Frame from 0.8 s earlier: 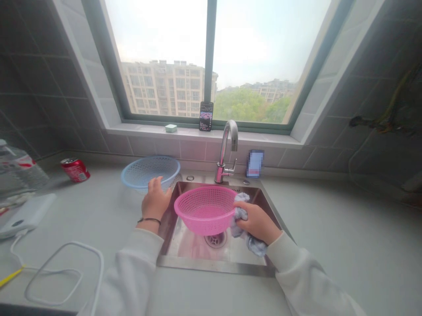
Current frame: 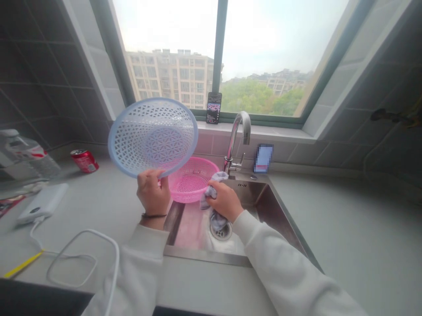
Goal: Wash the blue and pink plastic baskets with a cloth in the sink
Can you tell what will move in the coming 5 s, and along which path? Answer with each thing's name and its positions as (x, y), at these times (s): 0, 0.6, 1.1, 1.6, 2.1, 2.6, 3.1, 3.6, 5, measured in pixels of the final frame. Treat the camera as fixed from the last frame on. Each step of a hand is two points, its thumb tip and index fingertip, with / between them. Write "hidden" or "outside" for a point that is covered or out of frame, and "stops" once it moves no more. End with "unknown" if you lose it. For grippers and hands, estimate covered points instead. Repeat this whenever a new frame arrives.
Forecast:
pink plastic basket: (192, 180) (162, 167) stops
blue plastic basket: (154, 138) (181, 149) (202, 183) (232, 200) (228, 207) (224, 213) (224, 217) (227, 211) (223, 208)
grey-white cloth: (214, 195) (207, 206) (252, 210) (259, 204) (254, 206) (253, 206) (251, 205) (248, 199) (239, 224)
left hand: (163, 172)/(162, 171) (178, 183)/(178, 181) (187, 202)/(185, 201) (219, 196)/(214, 202) (222, 203)/(216, 210) (213, 207)/(212, 213) (219, 214)/(222, 216) (228, 209)/(227, 209) (224, 211)/(223, 207)
right hand: (208, 198)/(206, 185) (211, 208)/(207, 182) (253, 200)/(251, 191) (260, 194)/(261, 188) (254, 197)/(255, 189) (254, 197)/(255, 190) (253, 197)/(254, 188) (249, 201)/(249, 187) (238, 220)/(230, 209)

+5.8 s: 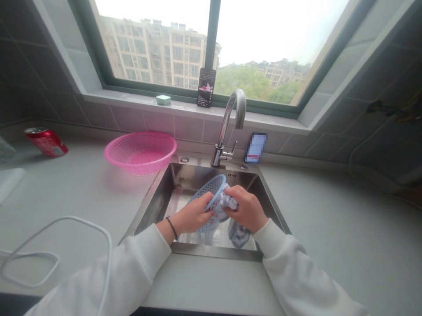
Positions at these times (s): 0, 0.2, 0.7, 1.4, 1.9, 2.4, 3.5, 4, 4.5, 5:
grey-white cloth: (232, 212) (238, 208) (231, 212) (230, 215) (231, 213) (238, 210) (234, 210) (222, 217) (229, 213) (234, 211)
left hand: (214, 213)/(215, 210) (214, 214)/(216, 210) (214, 210)/(215, 207) (209, 212)/(211, 208) (210, 213)/(211, 209) (214, 208)/(217, 204) (207, 203)/(213, 198) stops
right hand: (230, 205)/(224, 193) (233, 200)/(228, 187) (221, 203)/(224, 189) (228, 207)/(227, 195) (228, 208)/(228, 199) (233, 203)/(229, 194) (227, 203)/(220, 195) (221, 210)/(214, 203) (224, 207)/(218, 199) (228, 203)/(223, 194)

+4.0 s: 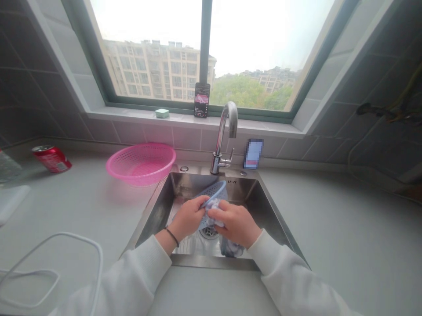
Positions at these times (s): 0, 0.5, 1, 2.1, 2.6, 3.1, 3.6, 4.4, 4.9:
grey-white cloth: (222, 225) (229, 220) (234, 217) (234, 217) (232, 224) (237, 214) (228, 223) (221, 223) (220, 223)
left hand: (204, 209)/(212, 203) (205, 210)/(214, 205) (205, 209)/(214, 205) (206, 209)/(215, 205) (207, 210)/(216, 203) (201, 210)/(205, 207) (206, 200)/(202, 208) stops
right hand: (221, 217)/(214, 210) (224, 214)/(217, 206) (228, 209)/(222, 201) (228, 211)/(222, 204) (227, 214)/(219, 207) (232, 208)/(224, 198) (225, 215)/(219, 207) (219, 220)/(214, 212) (219, 223)/(213, 214)

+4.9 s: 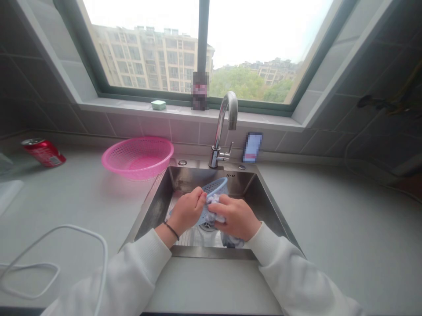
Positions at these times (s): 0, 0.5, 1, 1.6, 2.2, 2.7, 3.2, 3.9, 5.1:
grey-white cloth: (219, 216) (231, 210) (226, 212) (222, 216) (224, 216) (233, 209) (234, 206) (228, 214) (236, 209)
left hand: (205, 192)/(201, 201) (206, 195)/(208, 200) (206, 193)/(202, 202) (208, 195)/(203, 203) (208, 194)/(204, 200) (208, 193)/(202, 199) (208, 193)/(203, 199) (206, 194)/(206, 201) (209, 194)/(209, 204)
right hand: (217, 216)/(212, 207) (222, 208)/(218, 198) (221, 210)/(215, 201) (217, 214)/(212, 206) (219, 213)/(213, 203) (224, 207)/(219, 198) (226, 204)/(221, 195) (221, 212)/(217, 204) (228, 203)/(224, 196)

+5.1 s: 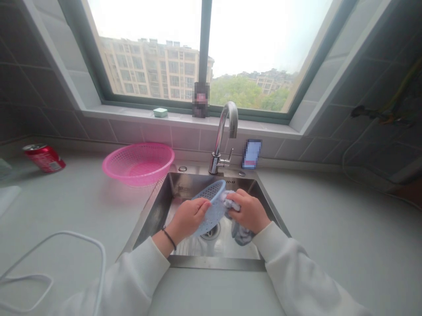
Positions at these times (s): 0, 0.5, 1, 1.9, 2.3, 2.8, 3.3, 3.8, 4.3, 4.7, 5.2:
grey-white cloth: (236, 217) (233, 220) (234, 220) (233, 220) (235, 217) (230, 223) (219, 230) (221, 226) (228, 228) (236, 218) (237, 218)
right hand: (228, 211)/(224, 203) (223, 217)/(219, 209) (224, 217)/(220, 209) (224, 217)/(220, 209) (226, 215)/(221, 207) (223, 220)/(218, 212) (216, 230)/(212, 222) (218, 228)/(214, 219) (221, 224)/(215, 215) (228, 212)/(224, 204) (228, 212)/(224, 203)

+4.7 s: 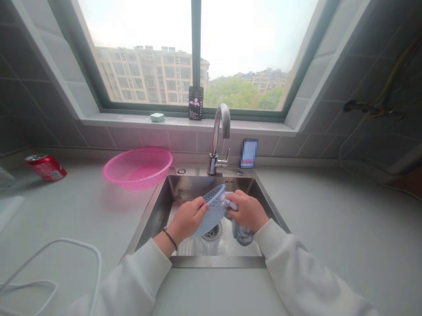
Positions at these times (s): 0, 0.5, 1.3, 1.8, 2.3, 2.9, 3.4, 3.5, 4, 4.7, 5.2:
grey-white cloth: (235, 217) (236, 217) (231, 218) (235, 218) (230, 222) (236, 215) (225, 220) (218, 226) (226, 223) (232, 215) (227, 223)
left hand: (207, 204)/(202, 213) (207, 202)/(202, 213) (207, 202)/(201, 212) (210, 204)/(203, 213) (209, 204)/(202, 213) (207, 202)/(200, 213) (206, 201)/(198, 213) (206, 202)/(198, 213) (207, 203)/(209, 207) (204, 200)/(198, 212) (203, 199)/(196, 212)
right hand: (227, 212)/(223, 204) (227, 211)/(223, 203) (224, 215)/(219, 206) (225, 213)/(222, 205) (223, 215)/(219, 206) (225, 212)/(221, 203) (220, 219)/(216, 210) (218, 224)/(212, 215) (221, 222)/(214, 213) (225, 212)/(220, 204) (223, 219)/(217, 210)

